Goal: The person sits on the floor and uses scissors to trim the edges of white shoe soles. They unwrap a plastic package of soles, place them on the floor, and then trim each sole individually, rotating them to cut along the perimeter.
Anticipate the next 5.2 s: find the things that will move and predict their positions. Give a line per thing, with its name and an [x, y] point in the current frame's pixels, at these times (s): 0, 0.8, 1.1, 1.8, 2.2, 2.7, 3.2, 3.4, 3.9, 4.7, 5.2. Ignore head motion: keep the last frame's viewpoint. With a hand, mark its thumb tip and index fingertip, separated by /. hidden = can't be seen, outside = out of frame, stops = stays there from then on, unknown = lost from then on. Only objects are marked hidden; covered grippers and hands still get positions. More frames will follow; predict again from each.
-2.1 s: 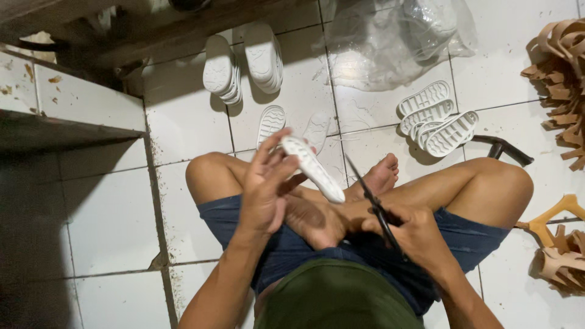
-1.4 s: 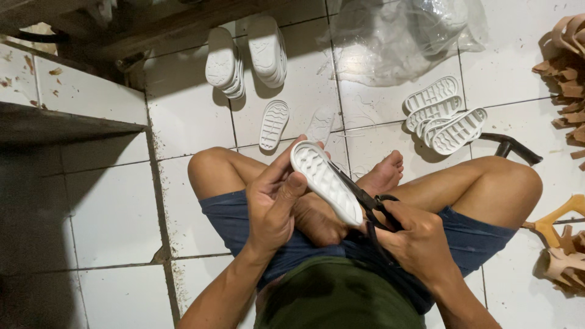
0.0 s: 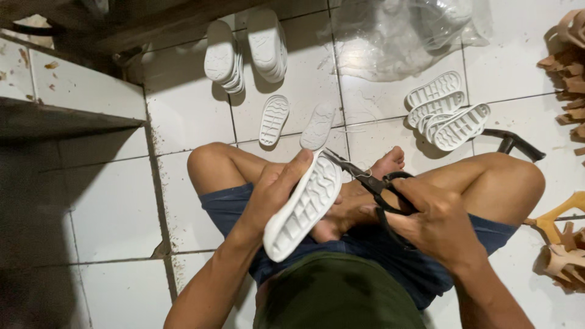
black scissors: [375, 186] [394, 163] [381, 192] [391, 198] [368, 189] [377, 184] [377, 187] [378, 189] [384, 190] [381, 196] [388, 201]
white shoe sole: [303, 206] [326, 204] [297, 170] [301, 173] [323, 185] [336, 178] [343, 190] [340, 203] [322, 223] [278, 170] [290, 185]
left hand: [303, 152]/[331, 181] [347, 222]/[353, 181] [322, 203]/[313, 139] [318, 216]/[316, 152] [335, 234]/[335, 176] [317, 174]/[328, 135] [320, 176]/[321, 140] [314, 179]/[323, 148] [304, 170]/[328, 186] [323, 184]/[304, 134] [334, 209]/[305, 145]
right hand: [378, 210]/[395, 194] [371, 194]/[365, 188] [370, 213]/[373, 204] [389, 222]/[412, 208] [374, 214]/[388, 191] [377, 203]/[386, 188] [385, 208]/[396, 193] [388, 208]/[398, 193] [393, 208]/[403, 193] [369, 222]/[376, 200] [382, 227]/[399, 206]

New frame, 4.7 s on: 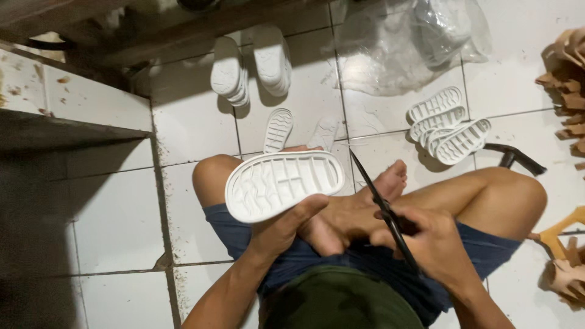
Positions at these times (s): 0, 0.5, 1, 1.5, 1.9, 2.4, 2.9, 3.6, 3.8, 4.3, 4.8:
black scissors: [385, 210] [392, 215] [373, 208] [392, 200] [449, 181] [445, 180] [440, 181] [388, 201] [380, 208] [375, 199] [382, 200]
white shoe sole: [284, 185] [296, 199] [329, 216] [359, 189] [443, 137] stops
white shoe sole: [269, 55] [269, 55] [269, 55] [269, 55] [269, 55] [269, 55] [269, 55] [278, 140] [299, 164] [339, 199] [340, 228]
left hand: [329, 199]/[309, 150] [340, 224]/[311, 160] [333, 254]/[338, 194] [336, 181]/[344, 168] [407, 164]/[416, 191] [403, 157]/[413, 192] [309, 127]/[289, 105] [247, 141]/[243, 112] [259, 154]/[264, 114] [318, 186]/[315, 149] [308, 191]/[332, 169]
right hand: [373, 236]/[380, 214] [386, 242]/[403, 221] [384, 227]/[394, 207] [377, 210]/[373, 205] [437, 184]/[425, 184] [431, 183]/[422, 184] [422, 186]/[414, 188] [382, 213]/[380, 215] [370, 235]/[380, 206] [379, 221]/[388, 203] [395, 222]/[404, 206]

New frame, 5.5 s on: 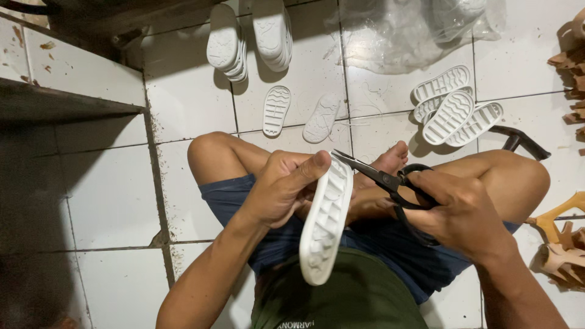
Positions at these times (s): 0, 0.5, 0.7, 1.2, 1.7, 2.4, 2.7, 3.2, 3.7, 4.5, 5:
black scissors: [388, 182] [406, 150] [400, 155] [390, 192] [381, 191] [393, 202] [389, 201] [394, 184] [401, 174] [390, 188] [386, 181]
white shoe sole: [326, 218] [330, 192] [323, 170] [293, 175] [330, 173] [300, 139] [320, 160] [324, 228] [348, 181] [344, 206] [329, 213]
left hand: [321, 155]/[345, 182] [357, 206]/[369, 179] [355, 205]/[343, 145] [341, 200]/[303, 135] [341, 225]/[341, 158] [325, 188]/[314, 117] [339, 212]/[330, 145] [319, 276]/[359, 205] [321, 173]/[333, 125] [320, 190]/[329, 147] [310, 182]/[330, 150]
right hand: [395, 205]/[410, 185] [381, 176]/[374, 178] [380, 179]/[374, 187] [379, 224]/[396, 203] [384, 215]/[400, 195] [381, 232]/[400, 204] [376, 227]/[400, 215] [385, 203]/[386, 184] [379, 202]/[373, 200] [398, 208]/[411, 197] [394, 198]/[414, 189]

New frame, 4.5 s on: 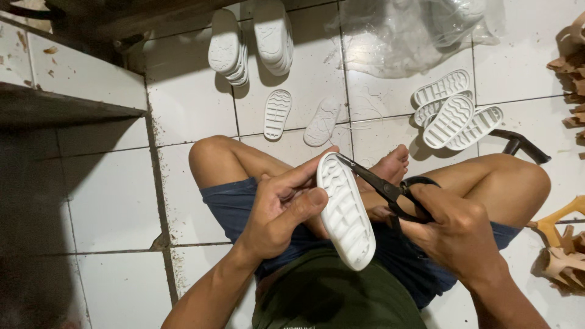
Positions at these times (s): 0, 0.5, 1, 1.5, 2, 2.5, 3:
black scissors: [390, 192] [386, 185] [392, 184] [394, 178] [382, 184] [388, 192] [386, 193]
white shoe sole: [346, 211] [331, 217] [322, 218] [289, 194] [292, 165] [296, 173] [319, 180]
left hand: [322, 194]/[330, 151] [311, 187]/[331, 155] [311, 175]/[339, 194] [325, 146]/[356, 197] [322, 196]/[317, 126] [325, 207]/[315, 135] [332, 213]/[331, 158]
right hand: [399, 212]/[412, 201] [395, 202]/[414, 193] [400, 199]/[417, 190] [376, 207]/[376, 187] [370, 208]/[372, 195] [389, 217]/[405, 194] [394, 215]/[410, 204]

